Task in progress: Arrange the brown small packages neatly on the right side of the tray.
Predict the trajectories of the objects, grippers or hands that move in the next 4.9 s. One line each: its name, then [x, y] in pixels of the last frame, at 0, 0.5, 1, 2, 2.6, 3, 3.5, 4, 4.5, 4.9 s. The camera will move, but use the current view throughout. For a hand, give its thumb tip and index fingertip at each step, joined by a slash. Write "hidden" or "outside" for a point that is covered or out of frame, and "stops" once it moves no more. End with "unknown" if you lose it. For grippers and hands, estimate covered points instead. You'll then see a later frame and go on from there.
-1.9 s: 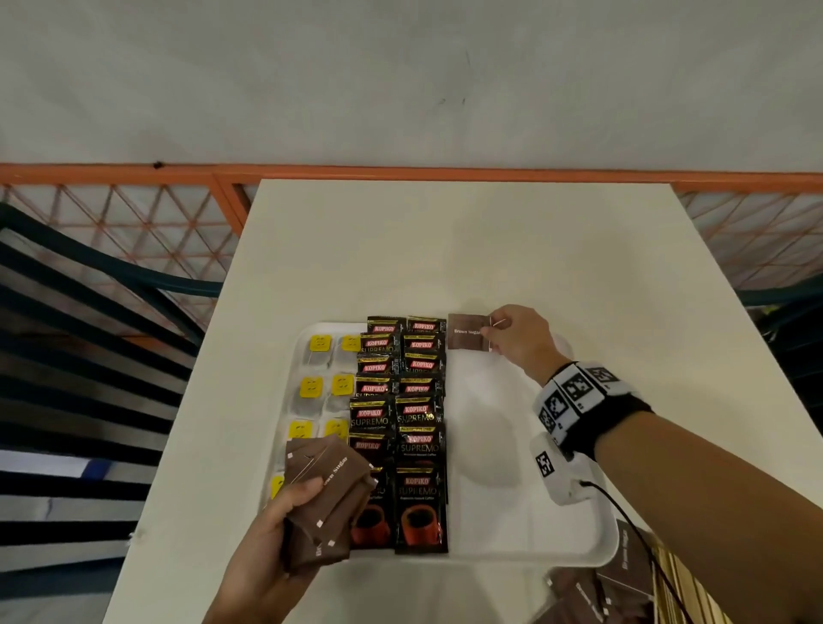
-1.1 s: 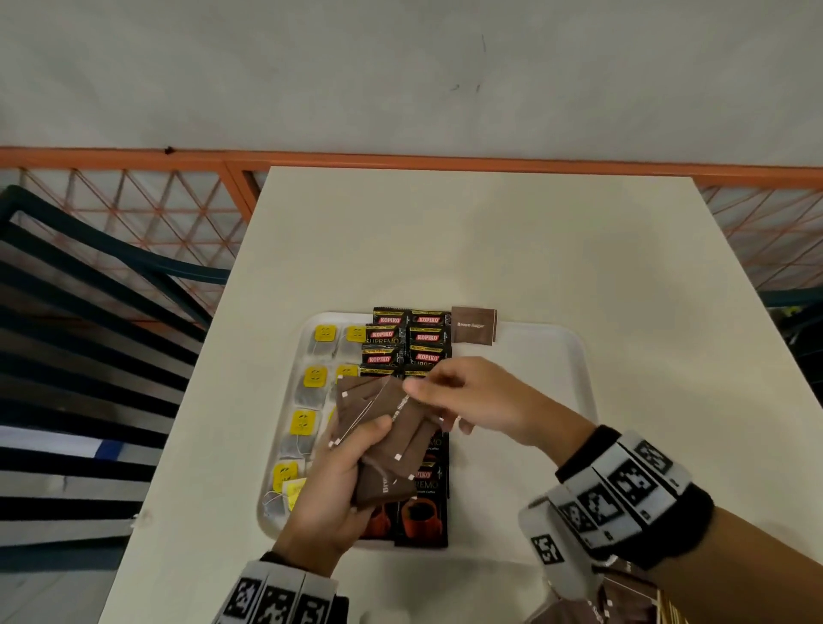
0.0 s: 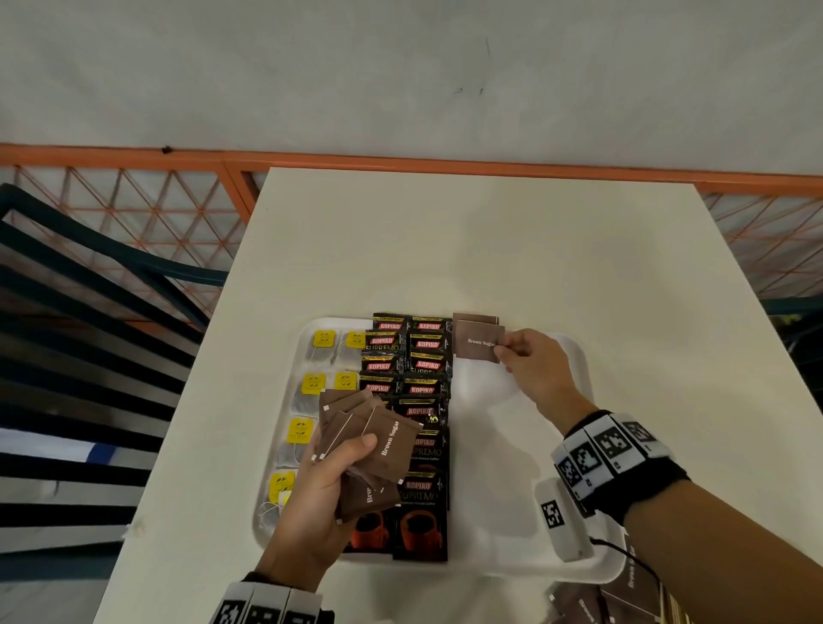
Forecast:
stack of brown sugar packets: [368, 448] [374, 443] [383, 435] [366, 438] [357, 435] [367, 435] [380, 439] [377, 441] [380, 439] [387, 444]
brown sugar packet: hidden hidden [422, 411] [472, 359] [474, 352] stops
brown sugar packet: hidden hidden hidden hidden hidden [386, 422] [417, 403] [485, 368] [473, 371] [474, 367]
left hand: [385, 450]/[375, 399] [388, 439]/[383, 394] [398, 418]/[394, 382] [381, 409]/[377, 385] [363, 422]/[373, 387] [369, 425]/[379, 391] [402, 420]/[392, 387] [390, 433]/[390, 392] [391, 425]/[385, 392] [405, 418]/[401, 390]
right hand: [496, 347]/[501, 344] [492, 343]/[502, 335] [414, 403]/[414, 397] [490, 372]/[485, 363] [491, 359]/[504, 342] [465, 357]/[471, 347] [425, 416]/[416, 397] [499, 373]/[505, 365] [489, 364]/[499, 351] [416, 416]/[414, 415]

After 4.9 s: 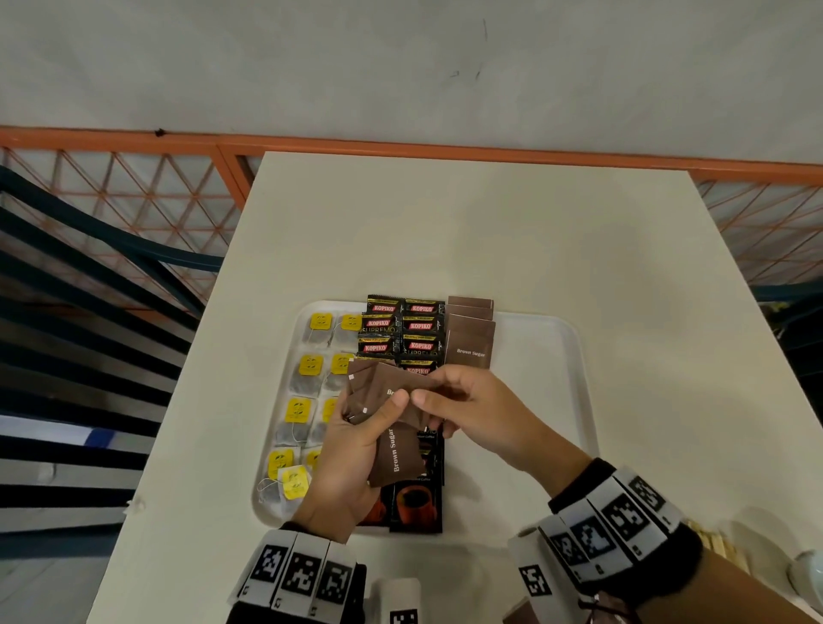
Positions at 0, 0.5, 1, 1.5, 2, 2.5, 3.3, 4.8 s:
stack of brown sugar packets: [385, 421] [380, 422] [375, 420] [381, 417] [379, 414] [389, 420] [375, 425] [387, 439]
brown sugar packet: [406, 390] [428, 377] [474, 363] [467, 367] stops
brown sugar packet: hidden hidden hidden hidden [424, 400] [445, 410] [472, 381] [467, 370]
left hand: [402, 394]/[398, 369] [395, 400]/[388, 374] [383, 405]/[388, 374] [391, 398]/[387, 375] [399, 398]/[393, 370] [420, 429]/[405, 382] [392, 405]/[385, 384] [385, 419]/[396, 390]
right hand: [413, 393]/[410, 392] [445, 383]/[439, 368] [486, 363]/[494, 352] [480, 351]/[493, 343] [430, 414]/[430, 406] [445, 415]/[444, 361] [490, 384]/[496, 379] [498, 395]/[501, 369]

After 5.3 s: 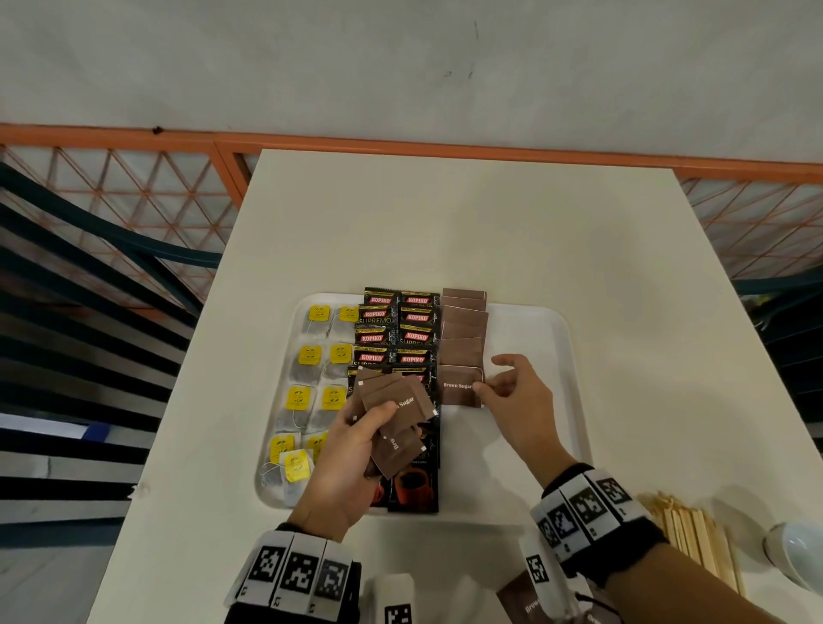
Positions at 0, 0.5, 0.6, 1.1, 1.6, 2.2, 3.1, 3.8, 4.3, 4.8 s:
stack of brown sugar packets: [392, 421] [386, 429] [385, 429] [386, 418] [386, 419] [381, 423] [377, 430] [387, 425] [389, 433] [391, 440]
brown sugar packet: hidden [419, 405] [436, 398] [463, 394] [461, 390] [463, 382] [463, 382] [463, 382] hidden hidden
brown sugar packet: hidden hidden hidden hidden hidden [430, 399] [456, 420] [460, 402] hidden hidden
brown sugar packet: hidden hidden hidden hidden hidden hidden hidden hidden [423, 405] [446, 422]
left hand: [393, 403]/[394, 378] [402, 402]/[393, 381] [395, 400]/[395, 383] [389, 418]/[401, 383] [394, 416]/[397, 384] [401, 406]/[396, 381] [388, 410]/[391, 393] [398, 413]/[393, 389] [410, 412]/[407, 388] [397, 408]/[409, 398]
right hand: [477, 378]/[491, 358] [444, 403]/[436, 395] [460, 399]/[451, 395] [479, 394]/[485, 393] [478, 389]/[491, 383] [444, 409]/[446, 401] [470, 420]/[465, 421] [472, 395]/[492, 382] [433, 419]/[431, 413] [441, 422]/[425, 417]

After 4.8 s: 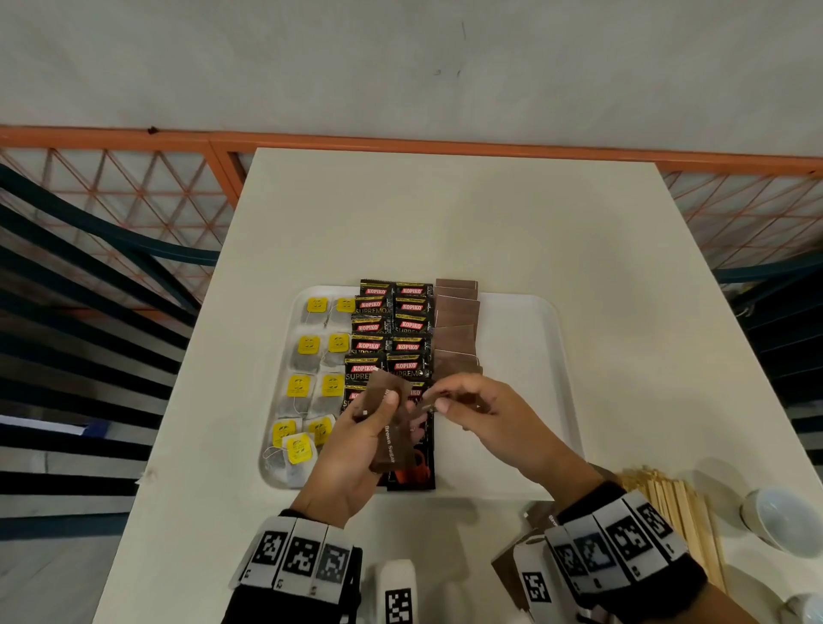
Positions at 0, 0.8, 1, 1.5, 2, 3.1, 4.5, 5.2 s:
stack of brown sugar packets: [388, 421] [381, 417] [375, 420] [380, 421] [405, 437] [416, 471] hidden hidden
brown sugar packet: [440, 401] [450, 401] [471, 402] [458, 404] [456, 392] [456, 392] hidden hidden
brown sugar packet: hidden hidden hidden hidden [410, 404] [451, 440] [458, 414] hidden
left hand: [394, 390]/[405, 381] [405, 405]/[401, 387] [382, 406]/[392, 386] [386, 413]/[400, 387] [409, 425]/[422, 409] [418, 443]/[427, 423] [431, 448]/[436, 432] [530, 576]/[517, 516]
right hand: [436, 401]/[420, 396] [457, 407]/[449, 394] [482, 406]/[476, 398] [465, 404]/[479, 402] [439, 399]/[441, 385] [470, 452]/[464, 439] [472, 453]/[480, 447] [584, 482]/[588, 478]

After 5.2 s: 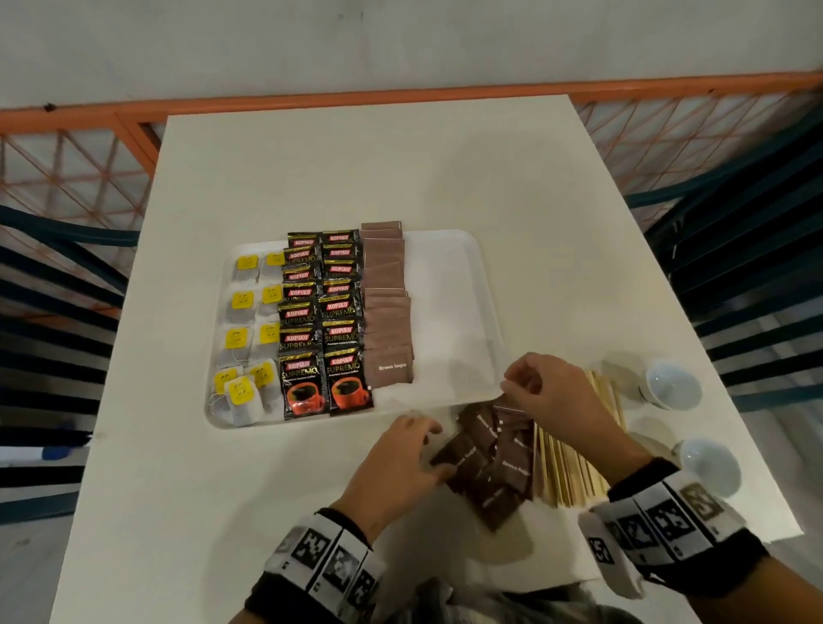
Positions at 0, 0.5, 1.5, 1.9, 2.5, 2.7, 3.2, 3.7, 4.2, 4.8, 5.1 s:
pile of brown sugar packets: [490, 455] [487, 460] [456, 469] [439, 474] [433, 440] [421, 421] [389, 431] [372, 424] [282, 475] [326, 439] [338, 419]
left hand: [458, 462]/[447, 418] [517, 541]/[490, 414] [457, 529]/[449, 477] [422, 538]/[435, 483] [425, 462]/[426, 453] [413, 438]/[426, 440] [389, 418]/[401, 410] [365, 422]/[378, 410] [267, 482]/[275, 469] [321, 444]/[316, 423] [293, 408]/[317, 393]
right hand: [500, 378]/[504, 375] [489, 472]/[491, 407] [511, 519]/[496, 451] [478, 514]/[455, 454] [493, 456]/[472, 443] [487, 401]/[472, 386] [427, 436]/[392, 406] [417, 447]/[374, 436] [390, 574]/[369, 500] [403, 396]/[412, 349] [350, 449]/[346, 416]

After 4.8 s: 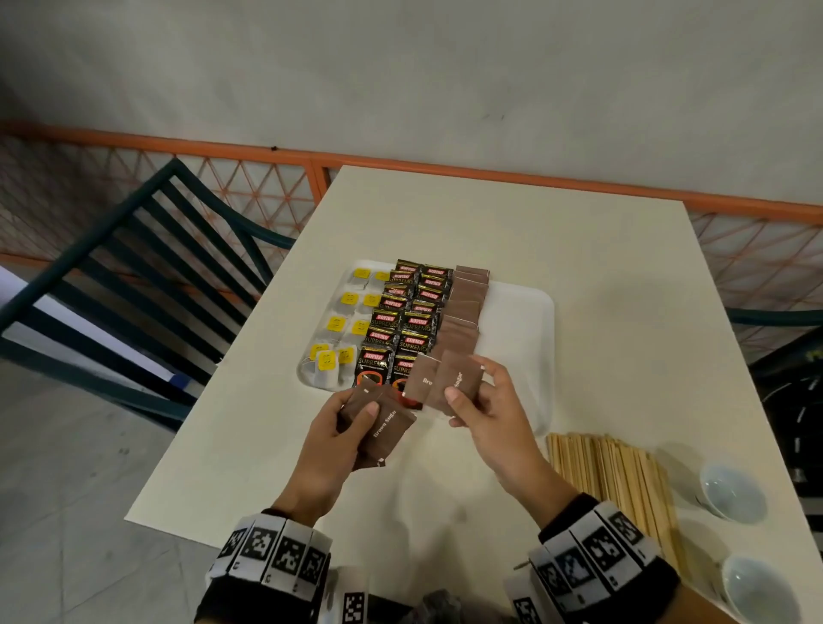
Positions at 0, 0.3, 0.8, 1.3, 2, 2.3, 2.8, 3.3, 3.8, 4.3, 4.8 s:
pile of brown sugar packets: [375, 422] [385, 405] [376, 386] [326, 376] [330, 384] [336, 385] [365, 373] [356, 373] [355, 379] [367, 381] [361, 384]
brown sugar packet: hidden hidden [393, 395] [488, 371] [444, 389] [445, 389] [444, 389] [444, 389] hidden hidden hidden
brown sugar packet: hidden hidden hidden hidden hidden hidden [375, 379] [417, 368] [435, 394] [419, 394] [419, 394]
brown sugar packet: hidden hidden hidden hidden hidden hidden hidden [364, 366] [368, 372] [387, 376] [400, 376]
left hand: [374, 405]/[375, 390] [364, 367]/[383, 367] [381, 382]/[378, 356] [326, 365]/[329, 345] [331, 375]/[333, 355] [336, 376]/[338, 355] [372, 365]/[371, 345] [348, 355]/[356, 344] [350, 363]/[358, 349] [373, 361]/[376, 349] [364, 358]/[379, 350]
right hand: [447, 389]/[465, 356] [393, 417]/[398, 393] [408, 385]/[409, 379] [494, 375]/[486, 366] [453, 393]/[460, 381] [457, 391]/[462, 372] [379, 376]/[393, 370] [431, 366]/[427, 356] [443, 388]/[447, 382] [394, 365]/[403, 357] [414, 370]/[416, 366]

